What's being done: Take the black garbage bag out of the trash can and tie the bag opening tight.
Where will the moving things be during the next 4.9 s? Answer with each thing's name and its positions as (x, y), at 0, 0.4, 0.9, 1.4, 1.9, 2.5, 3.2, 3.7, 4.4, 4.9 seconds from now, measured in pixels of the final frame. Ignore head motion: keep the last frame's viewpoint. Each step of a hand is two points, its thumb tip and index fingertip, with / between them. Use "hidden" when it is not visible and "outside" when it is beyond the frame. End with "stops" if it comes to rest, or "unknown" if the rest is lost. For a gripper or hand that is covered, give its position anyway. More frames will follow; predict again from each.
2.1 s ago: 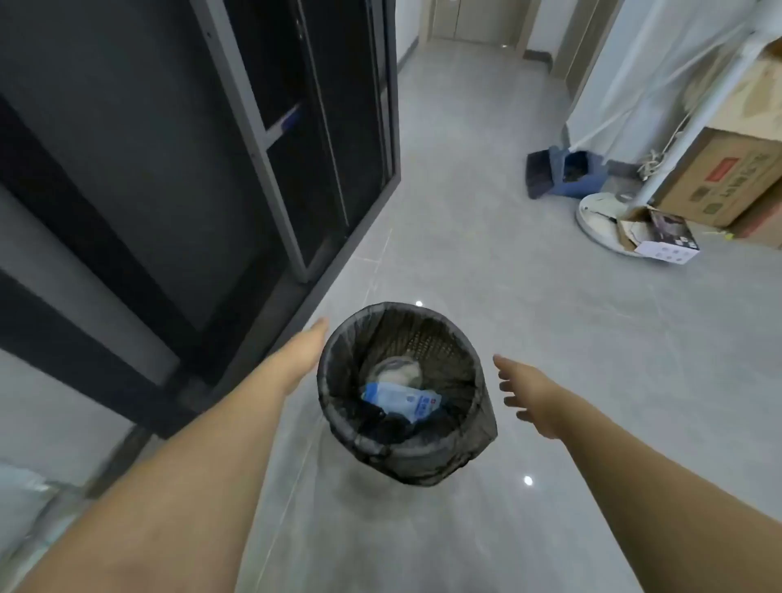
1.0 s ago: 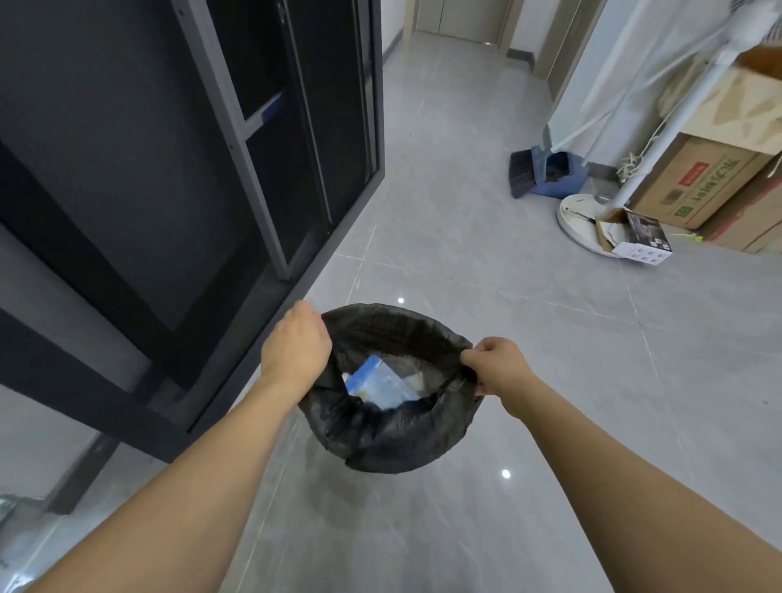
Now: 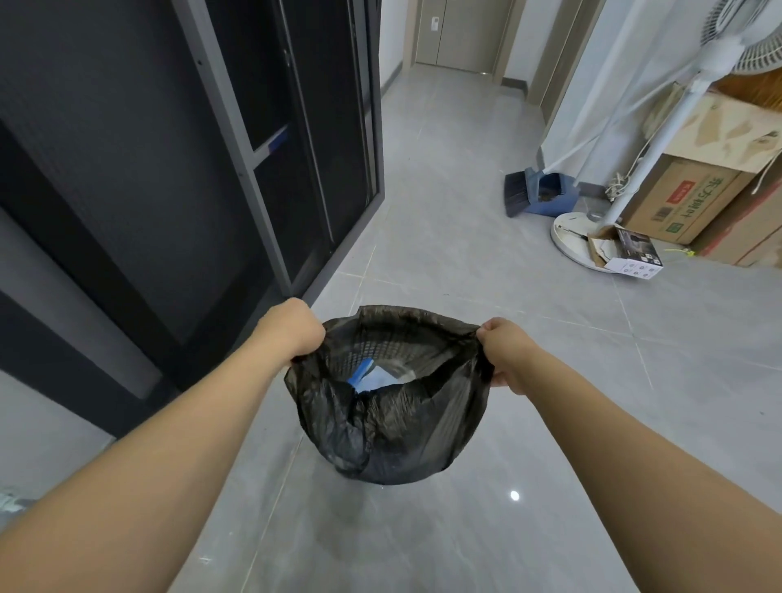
black garbage bag: (391, 395) (381, 381) (394, 339) (533, 331) (582, 462) (557, 457) (566, 421) (575, 422) (543, 428) (551, 467)
left hand: (305, 333)/(307, 338) (302, 314)/(308, 310) (332, 252)/(332, 247) (522, 202)/(517, 209) (534, 394)/(531, 395) (484, 411)/(470, 417) (488, 341)/(471, 315) (516, 360)/(511, 343) (473, 389)/(467, 372) (482, 415)/(468, 421)
right hand: (483, 334)/(473, 338) (462, 328)/(450, 326) (468, 268)/(445, 262) (611, 241)/(602, 232) (621, 401)/(613, 403) (693, 432)/(679, 406) (712, 398)/(714, 393) (735, 389)/(761, 388) (707, 407)/(694, 405) (711, 474)/(739, 497)

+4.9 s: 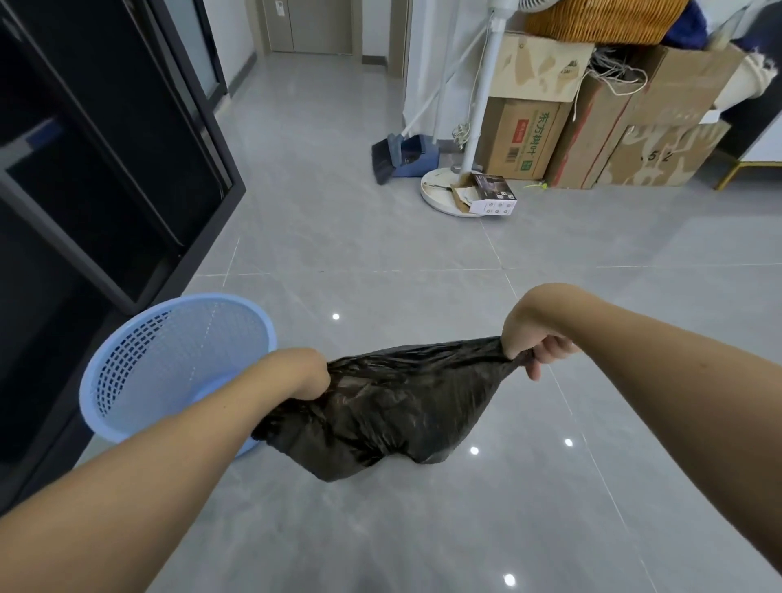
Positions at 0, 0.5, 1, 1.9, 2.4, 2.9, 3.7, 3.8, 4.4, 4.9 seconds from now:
black garbage bag: (391, 403) (415, 428) (412, 349) (449, 367) (441, 405) (442, 391) (435, 389) (444, 380) (437, 394) (429, 415)
right hand: (522, 361)/(541, 375) (486, 303)/(512, 321) (496, 265)/(494, 282) (521, 299)/(553, 319) (527, 415)/(533, 426) (480, 383)/(513, 434) (487, 350)/(477, 341) (483, 343)/(477, 337) (441, 363)/(416, 373) (433, 411)/(429, 412)

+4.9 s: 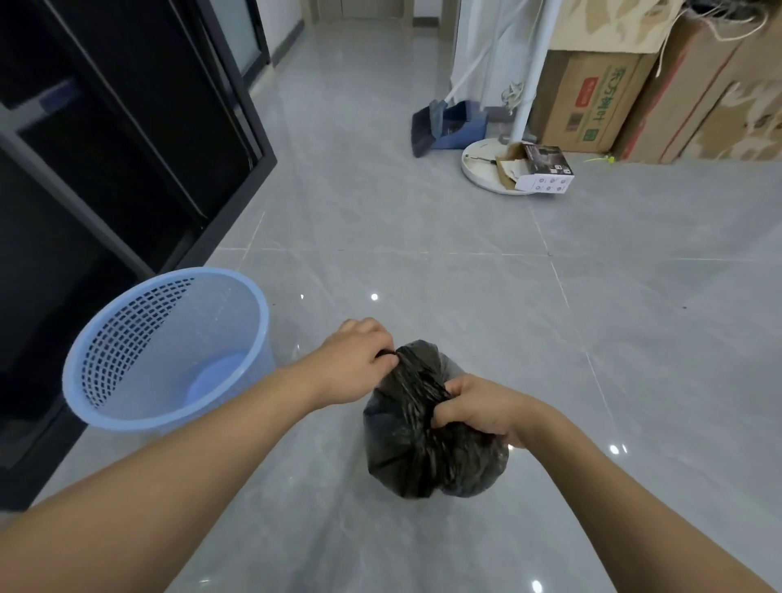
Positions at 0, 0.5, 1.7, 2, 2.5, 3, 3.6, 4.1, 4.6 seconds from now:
black garbage bag: (428, 428) (429, 420) (449, 432) (459, 419) (452, 441) (452, 437) (457, 430) (446, 423) (446, 444)
left hand: (395, 355)/(392, 361) (404, 324)/(408, 329) (455, 397)/(443, 378) (431, 379)/(421, 393) (412, 401)/(418, 368) (443, 385)/(432, 416) (373, 381)/(364, 399) (414, 400)/(389, 400) (381, 418)/(360, 433)
right hand: (432, 424)/(428, 425) (444, 390)/(449, 389) (473, 370)/(491, 381) (467, 369)/(473, 380) (480, 388)/(468, 402) (477, 365)/(459, 384) (518, 337)/(541, 376) (489, 383)/(521, 383) (506, 395)/(546, 405)

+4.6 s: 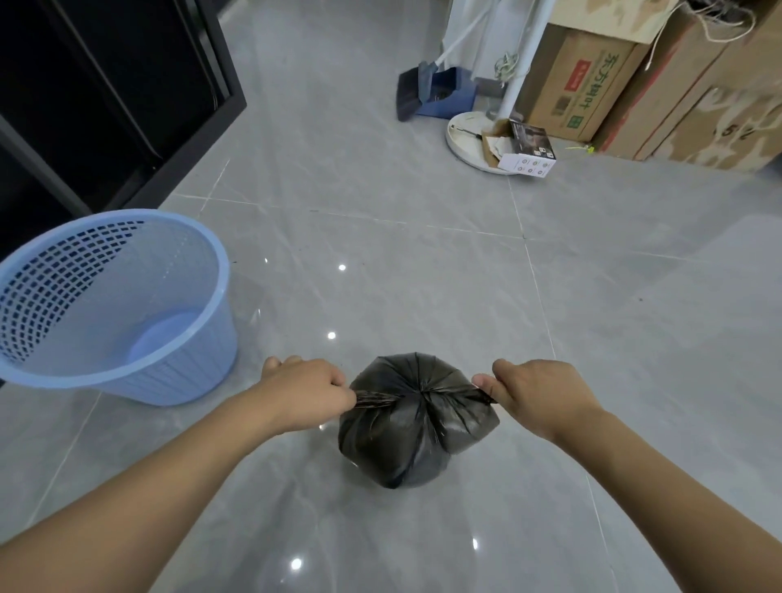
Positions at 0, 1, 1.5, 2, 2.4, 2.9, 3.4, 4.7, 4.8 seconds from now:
black garbage bag: (413, 418) (404, 418) (409, 423) (424, 414) (438, 427) (431, 411) (444, 431) (430, 422) (431, 423)
left hand: (348, 388)/(324, 403) (405, 343)/(393, 355) (389, 343)/(384, 355) (411, 312)/(420, 319) (438, 305)/(439, 317) (387, 338)/(385, 313) (375, 355)/(383, 347) (406, 389)/(404, 389) (416, 392)/(408, 390)
right hand: (477, 373)/(514, 385) (415, 395)/(411, 402) (433, 406)/(440, 405) (462, 383)/(458, 377) (482, 347)/(479, 320) (470, 376)/(493, 388) (456, 379)/(456, 396) (439, 381)/(441, 390) (441, 379)/(441, 393)

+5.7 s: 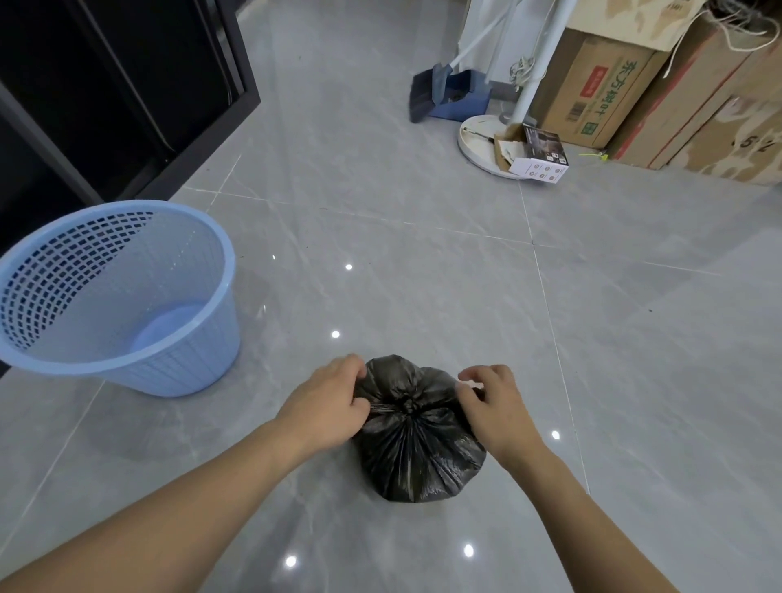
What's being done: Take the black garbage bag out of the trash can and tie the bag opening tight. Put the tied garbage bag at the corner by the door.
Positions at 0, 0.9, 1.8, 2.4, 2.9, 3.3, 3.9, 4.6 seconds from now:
black garbage bag: (417, 430) (537, 349) hidden hidden hidden hidden hidden outside
left hand: (357, 396)/(365, 383) (502, 369)/(493, 319) unknown
right hand: (457, 383)/(454, 378) (583, 329)/(582, 343) unknown

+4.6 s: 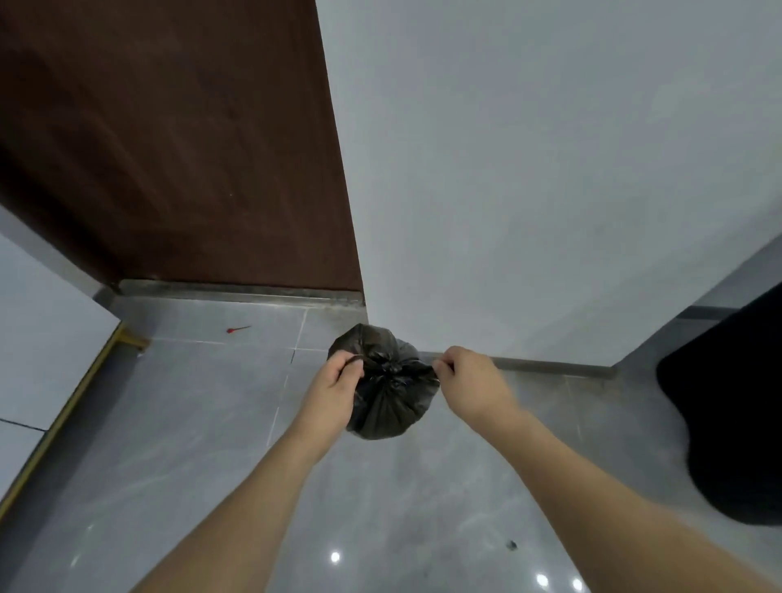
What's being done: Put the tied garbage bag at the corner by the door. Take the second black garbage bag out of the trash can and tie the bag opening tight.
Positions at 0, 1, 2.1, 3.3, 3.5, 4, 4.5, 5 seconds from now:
left hand: (359, 358)/(370, 363) (385, 350)/(381, 330) unknown
right hand: (439, 357)/(445, 375) (444, 355)/(447, 331) unknown

